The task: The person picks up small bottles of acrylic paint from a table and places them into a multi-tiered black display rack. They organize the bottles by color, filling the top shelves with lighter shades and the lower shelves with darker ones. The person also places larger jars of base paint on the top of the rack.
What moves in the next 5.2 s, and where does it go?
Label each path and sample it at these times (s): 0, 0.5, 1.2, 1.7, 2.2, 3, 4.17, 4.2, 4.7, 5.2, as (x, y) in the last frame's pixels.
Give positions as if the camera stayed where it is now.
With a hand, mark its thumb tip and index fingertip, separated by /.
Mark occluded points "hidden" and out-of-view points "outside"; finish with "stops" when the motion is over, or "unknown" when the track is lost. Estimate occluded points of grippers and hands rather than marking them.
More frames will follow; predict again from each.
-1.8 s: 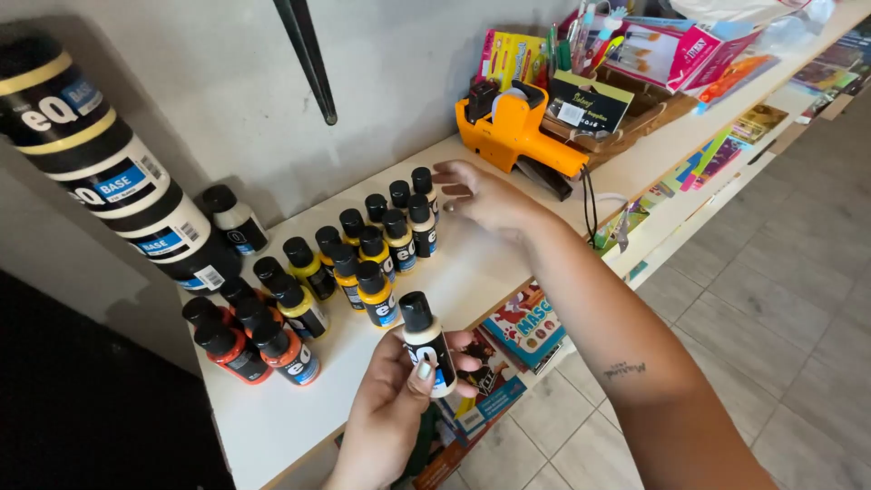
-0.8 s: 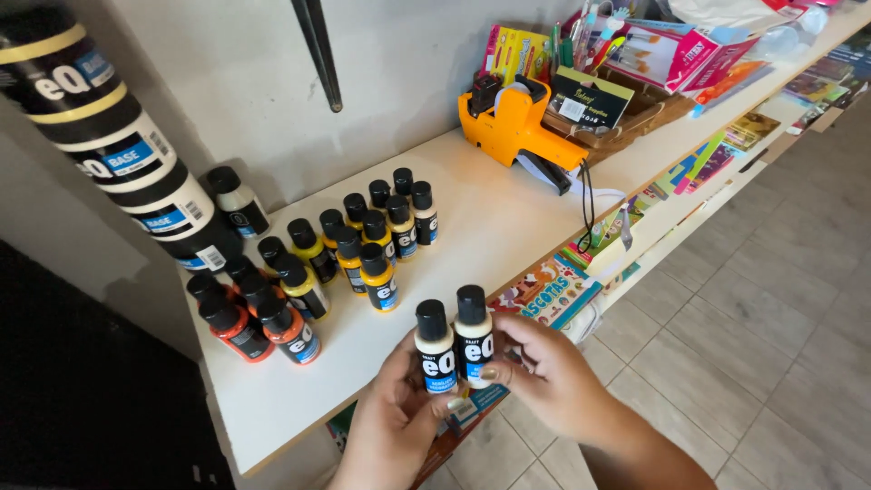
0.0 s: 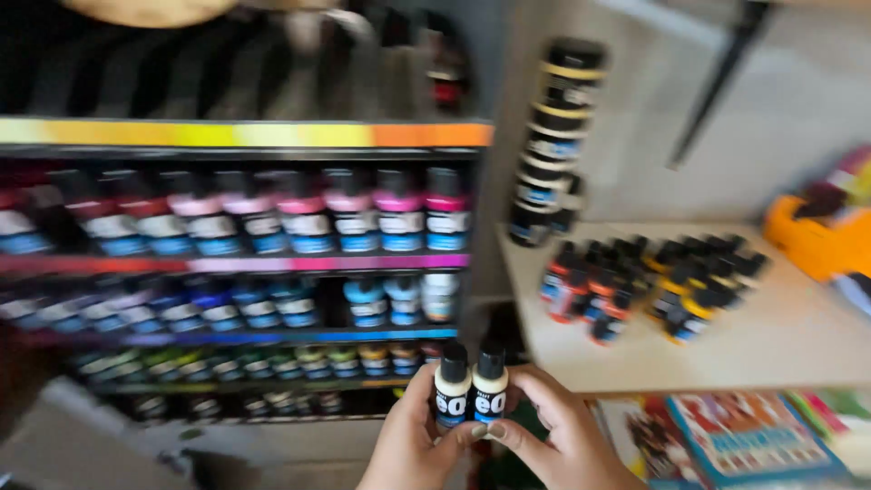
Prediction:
cream paint bottle: (452, 385) (207, 415) (180, 407) (207, 403) (170, 406) outside hidden hidden hidden hidden
cream paint bottle: (489, 384) (205, 313) outside outside outside hidden hidden hidden hidden hidden
left hand: (482, 421)/(471, 368) (231, 431)/(216, 383) (181, 404)/(193, 377) (221, 420)/(219, 375) (206, 418)/(195, 362) (174, 439)/(215, 370) (388, 452)/(391, 394) (402, 453)/(407, 396) (591, 470)/(598, 426) (697, 447)/(698, 413)
right hand: (493, 415)/(491, 381) (202, 347)/(215, 287) outside outside/(18, 11) (66, 445)/(56, 389) outside (425, 462)/(423, 438) (453, 458)/(450, 440) (844, 320)/(832, 308) (755, 274)/(755, 258)

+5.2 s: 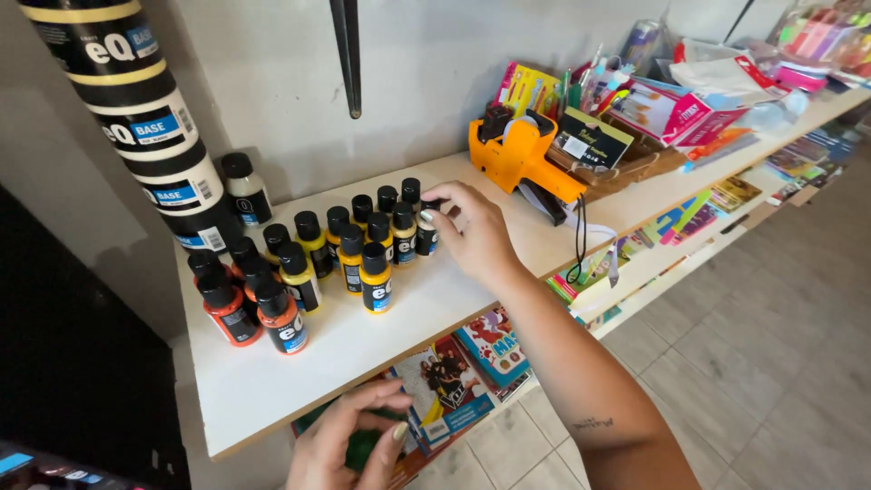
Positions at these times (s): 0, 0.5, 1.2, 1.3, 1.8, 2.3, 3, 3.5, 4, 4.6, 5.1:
beige paint bottle: (426, 229) (425, 346) (389, 353) (388, 354) (384, 376) (304, 438) outside outside outside outside hidden
beige paint bottle: (411, 195) (411, 195) (413, 209) (418, 208) (444, 350) (323, 464) outside hidden hidden hidden hidden
left hand: (399, 422)/(400, 382) (397, 365)/(435, 333) (376, 370)/(401, 347) (373, 373)/(398, 346) (375, 388)/(398, 356) outside/(333, 406) outside outside outside outside outside
right hand: (432, 214)/(425, 200) (408, 303)/(411, 288) (420, 193)/(400, 182) (425, 192)/(408, 185) (464, 300)/(441, 290) (346, 403)/(329, 378) outside unknown

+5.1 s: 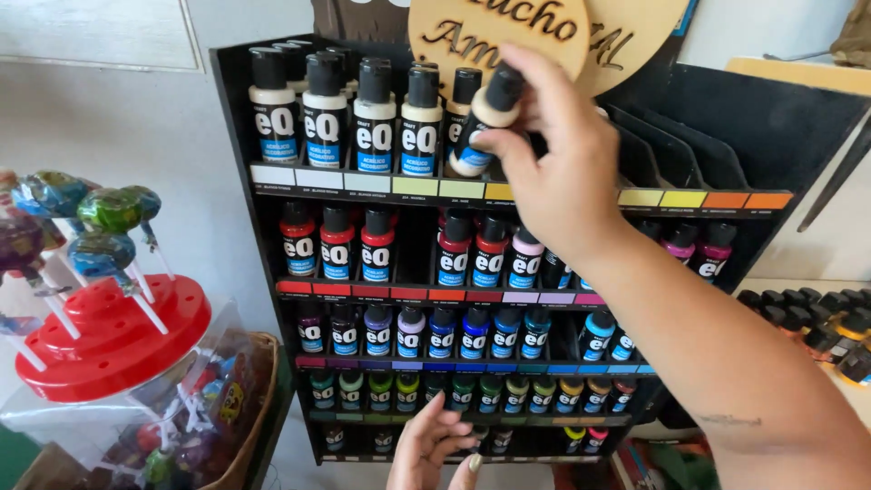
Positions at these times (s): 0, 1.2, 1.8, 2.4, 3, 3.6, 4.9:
pale yellow paint bottle: outside outside outside outside outside outside (537, 437)
pale yellow paint bottle: outside outside outside outside outside outside (638, 128)
left hand: (474, 453)/(439, 397) outside/(626, 447) outside/(797, 480) outside outside outside (523, 437)/(544, 412)
right hand: (481, 129)/(504, 59) (803, 465)/(807, 468) outside outside outside/(868, 282) outside (612, 122)/(670, 71)

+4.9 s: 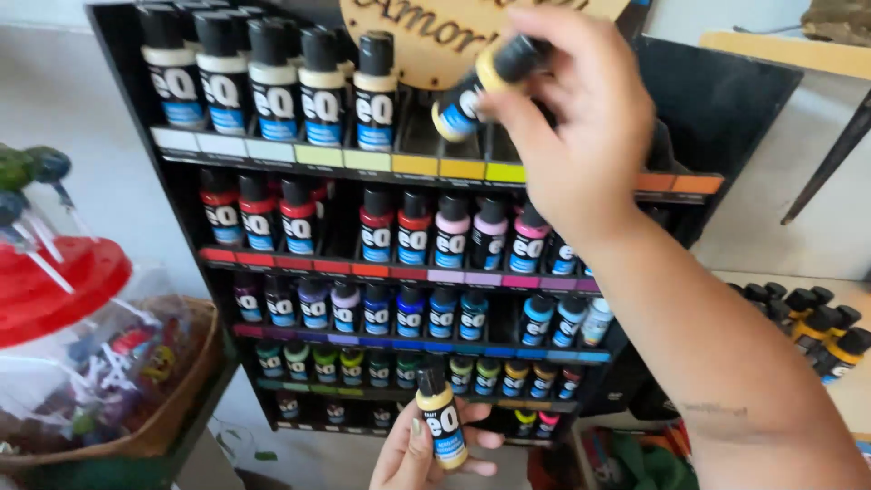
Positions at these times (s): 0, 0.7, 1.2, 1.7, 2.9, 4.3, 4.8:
pale yellow paint bottle: (441, 419) (405, 410) (413, 411) (416, 92) (419, 108) stops
pale yellow paint bottle: (487, 90) (418, 100) (418, 100) hidden hidden hidden hidden
left hand: (422, 419)/(457, 396) (385, 407)/(423, 391) (400, 416)/(432, 389) (404, 416)/(436, 402) (449, 425)/(476, 412) (840, 441)/(843, 408) outside
right hand: (482, 86)/(519, 25) (414, 68)/outside (397, 394)/(389, 359) (419, 67)/(424, 14) (493, 265)/(495, 235) outside outside/(870, 269)

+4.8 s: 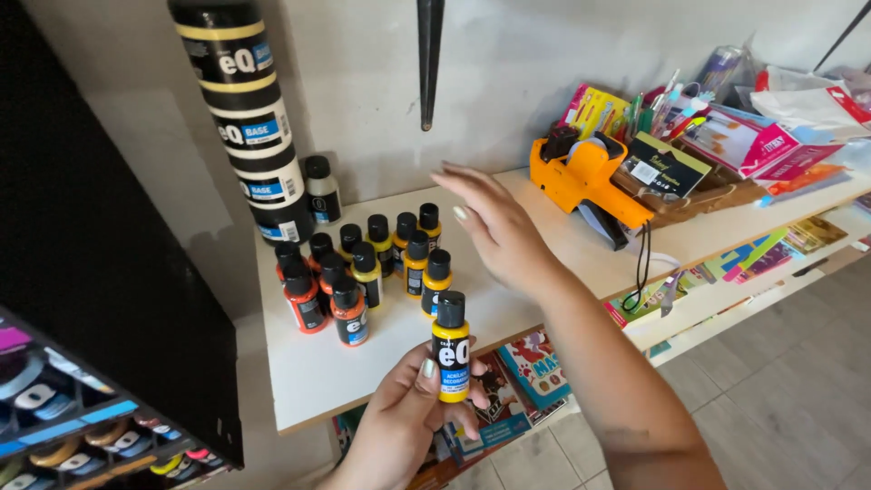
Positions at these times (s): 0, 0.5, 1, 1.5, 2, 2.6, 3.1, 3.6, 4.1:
bright yellow paint bottle: (450, 348) (404, 376) (253, 425) outside outside outside outside hidden hidden
bright yellow paint bottle: (429, 227) (481, 227) (273, 414) outside hidden hidden hidden hidden hidden
left hand: (436, 362)/(472, 345) (382, 393)/(427, 369) (220, 447)/(288, 405) outside outside outside outside outside outside
right hand: (461, 207)/(435, 175) (487, 208)/(483, 183) (287, 377)/(290, 326) outside unknown

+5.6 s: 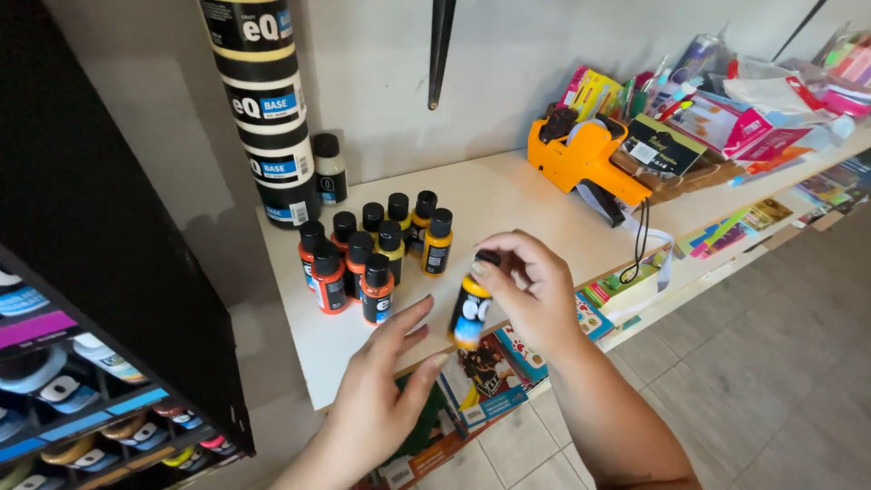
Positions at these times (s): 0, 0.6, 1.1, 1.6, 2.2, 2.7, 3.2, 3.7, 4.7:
golden yellow paint bottle: (472, 302) (451, 314) (448, 311) (397, 355) (186, 469) outside outside outside outside
golden yellow paint bottle: (437, 242) (437, 242) (451, 249) (505, 361) (291, 425) outside outside outside hidden
golden yellow paint bottle: (422, 222) (422, 222) (438, 222) (463, 328) (251, 405) (155, 473) outside outside outside
left hand: (438, 361)/(427, 302) (455, 342)/(462, 305) (455, 340)/(451, 295) (429, 362)/(430, 345) (208, 458)/(254, 403) outside/(159, 462) outside outside outside
right hand: (478, 268)/(477, 250) (437, 212)/(427, 173) (446, 200)/(443, 191) (491, 291)/(472, 284) (317, 399)/(300, 370) outside/(245, 470) outside outside/(96, 406) unknown

